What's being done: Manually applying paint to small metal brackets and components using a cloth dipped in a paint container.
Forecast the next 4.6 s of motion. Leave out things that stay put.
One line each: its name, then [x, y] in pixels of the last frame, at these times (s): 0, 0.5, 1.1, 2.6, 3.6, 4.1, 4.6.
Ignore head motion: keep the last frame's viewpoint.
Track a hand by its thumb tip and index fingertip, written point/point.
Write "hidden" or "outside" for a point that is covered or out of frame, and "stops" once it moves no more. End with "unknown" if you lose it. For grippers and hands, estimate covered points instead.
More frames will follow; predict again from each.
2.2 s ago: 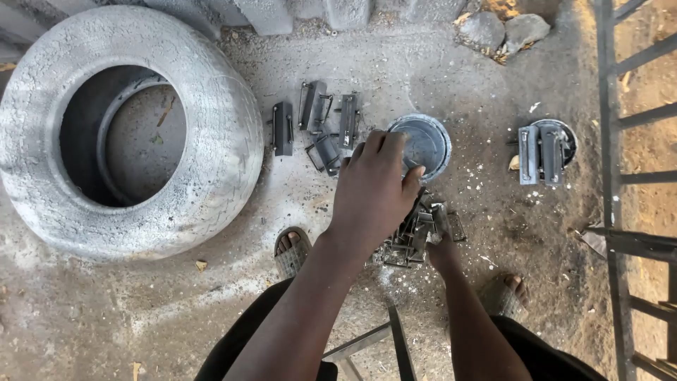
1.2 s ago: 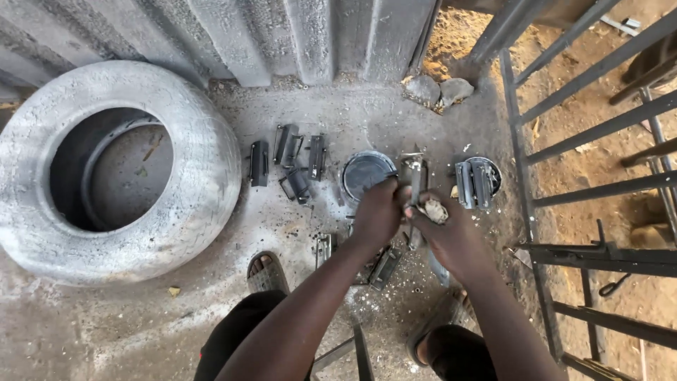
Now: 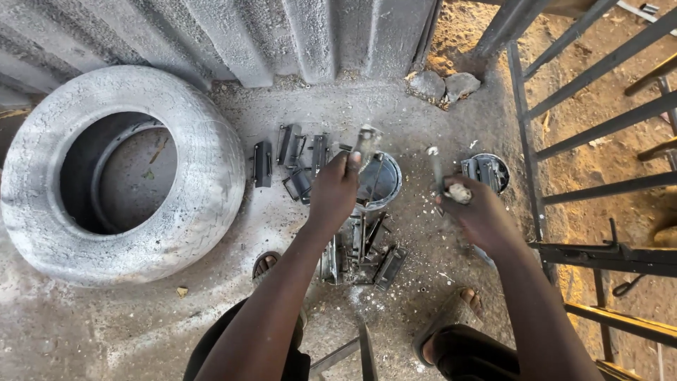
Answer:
long metal angle bracket with holes: [363, 157] [380, 173] [357, 149] [439, 167] [324, 137] [321, 132] [314, 154]
paintbrush with cloth-wrapped handle: [463, 206] [456, 208] [461, 226] [457, 207] [424, 185] [412, 178] [386, 182]
thin metal bar with two long bolts: [437, 178] [436, 200] [432, 192] [451, 245] stops
left hand: [353, 153]/[360, 171] [382, 165]/[380, 172] [374, 155]/[363, 171] [413, 185]/[409, 187] [309, 149]/[311, 143] [290, 140]/[285, 141] [300, 151]/[297, 149]
right hand: [442, 208]/[441, 192] [442, 219]/[445, 201] [439, 201]/[439, 193] [473, 169]/[467, 174] [434, 192]/[439, 182] [412, 179]/[421, 179] [392, 189]/[391, 170]

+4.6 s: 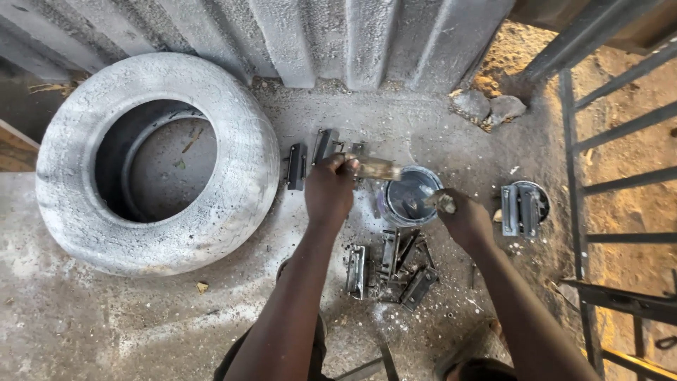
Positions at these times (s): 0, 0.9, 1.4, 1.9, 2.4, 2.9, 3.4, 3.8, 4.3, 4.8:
long metal angle bracket with holes: [370, 167] [366, 139] [385, 137] [394, 146] [423, 170] [423, 172] [425, 162] [427, 164] [426, 168] [435, 161]
paintbrush with cloth-wrapped handle: [436, 202] [411, 189] [437, 195] [482, 187] [513, 178] [502, 176] [527, 170] [524, 166] [499, 163] [566, 162]
left hand: [358, 163]/[352, 159] [342, 137]/[342, 134] [354, 135]/[353, 133] [364, 147]/[358, 144] [394, 162]/[382, 158] [388, 166]/[380, 163] [390, 158]/[383, 156] [397, 161]/[393, 157] [412, 170]/[414, 168] [398, 160]/[393, 154]
right hand: [442, 211]/[441, 190] [412, 195]/[420, 181] [445, 194]/[446, 198] [495, 181]/[483, 187] [535, 187]/[530, 204] [512, 175]/[514, 177] [539, 170]/[540, 164] [538, 165]/[539, 161] [513, 163]/[517, 154] [579, 158]/[579, 156]

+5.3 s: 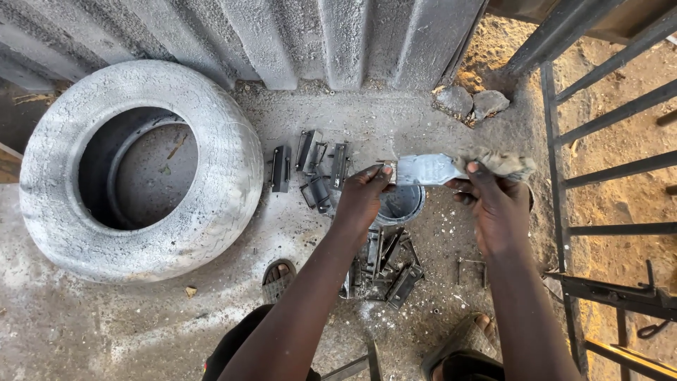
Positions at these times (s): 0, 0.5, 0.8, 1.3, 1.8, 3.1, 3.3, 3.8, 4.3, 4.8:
long metal angle bracket with holes: [398, 171] [400, 169] [409, 167] [420, 178] [438, 214] [431, 197] [425, 184] [416, 168] [421, 177] [426, 189]
paintbrush with cloth-wrapped handle: [463, 168] [475, 164] [488, 166] [533, 174] [494, 161] [494, 166] [504, 172] [534, 179] [517, 174] [497, 180]
left hand: [389, 171]/[384, 166] [388, 166]/[384, 164] [382, 165]/[384, 161] [391, 182]/[399, 176] [415, 203]/[424, 206] [411, 183]/[418, 187] [395, 175]/[404, 178] [381, 166]/[386, 173] [384, 168]/[393, 166] [397, 184]/[405, 188]
right hand: [471, 166]/[477, 158] [483, 164]/[490, 150] [496, 160]/[501, 156] [536, 166]/[539, 160] [502, 155]/[505, 143] [505, 160]/[514, 159] [515, 165]/[523, 168] [541, 174]/[546, 170] [525, 168]/[532, 169] [494, 177]/[493, 174]

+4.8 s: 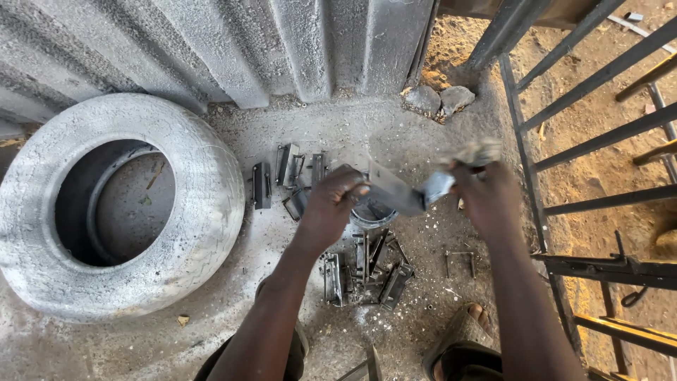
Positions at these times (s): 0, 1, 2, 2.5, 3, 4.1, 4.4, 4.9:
long metal angle bracket with holes: [392, 188] [399, 187] [377, 183] [376, 169] [363, 182] hidden hidden [351, 230]
paintbrush with cloth-wrapped handle: [459, 171] [455, 155] [423, 171] [482, 157] [437, 178] [381, 213] [376, 221] [447, 180]
left hand: [365, 187]/[373, 190] [360, 176]/[368, 171] [357, 184]/[351, 182] [339, 176]/[335, 166] [329, 176]/[325, 169] [372, 216]/[374, 204] [365, 223]/[367, 221] [340, 221]/[332, 227]
right hand: [456, 169]/[456, 166] [466, 148]/[469, 142] [430, 169]/[433, 156] [483, 151]/[484, 147] [427, 191]/[428, 174] [391, 224]/[390, 214] [389, 231]/[385, 219] [434, 191]/[445, 183]

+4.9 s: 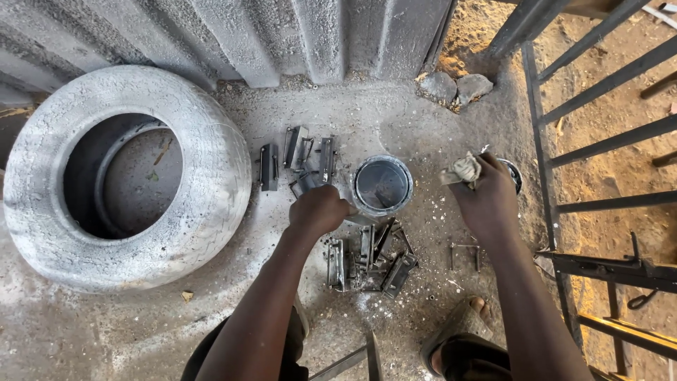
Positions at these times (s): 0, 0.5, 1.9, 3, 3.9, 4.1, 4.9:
long metal angle bracket with holes: [358, 217] [363, 171] [349, 125] [385, 148] [408, 173] [404, 171] [402, 168]
paintbrush with cloth-wrapped handle: [461, 171] [458, 174] [375, 183] [474, 184] [445, 177] [456, 170] [437, 173]
left hand: [347, 207]/[339, 213] [338, 179]/[339, 179] [323, 155]/[326, 159] [350, 170]/[352, 167] [376, 183]/[377, 186] [369, 179]/[372, 181] [367, 182]/[370, 184]
right hand: [447, 182]/[458, 174] [448, 163]/[456, 184] [385, 187]/[378, 176] [487, 173]/[486, 174] [454, 172]/[454, 174] [461, 168]/[460, 171] [446, 170]/[442, 172]

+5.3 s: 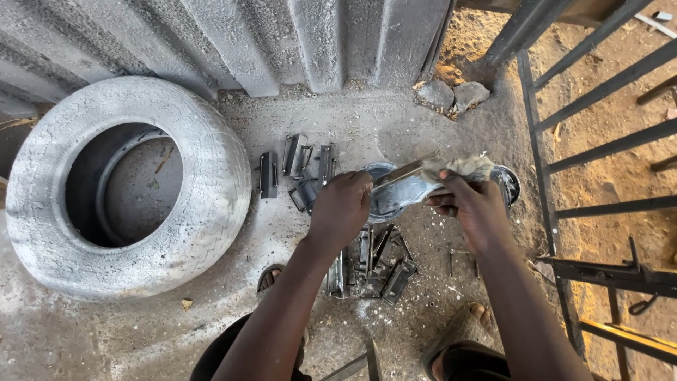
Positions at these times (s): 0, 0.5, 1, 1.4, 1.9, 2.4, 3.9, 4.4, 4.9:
long metal angle bracket with holes: [402, 176] [409, 187] [411, 183] [411, 181] [407, 176] [402, 179] [408, 190] [404, 183] [390, 180]
paintbrush with cloth-wrapped handle: [434, 181] [467, 175] [518, 164] [515, 164] [469, 174] [432, 208] [471, 169] [474, 166] [435, 185]
right hand: [443, 178]/[443, 177] [465, 182]/[469, 178] [524, 159]/[523, 155] [528, 158]/[531, 154] [478, 170]/[481, 163] [434, 221]/[431, 206] [480, 178]/[485, 161] [479, 176]/[490, 159] [431, 208]/[438, 182]

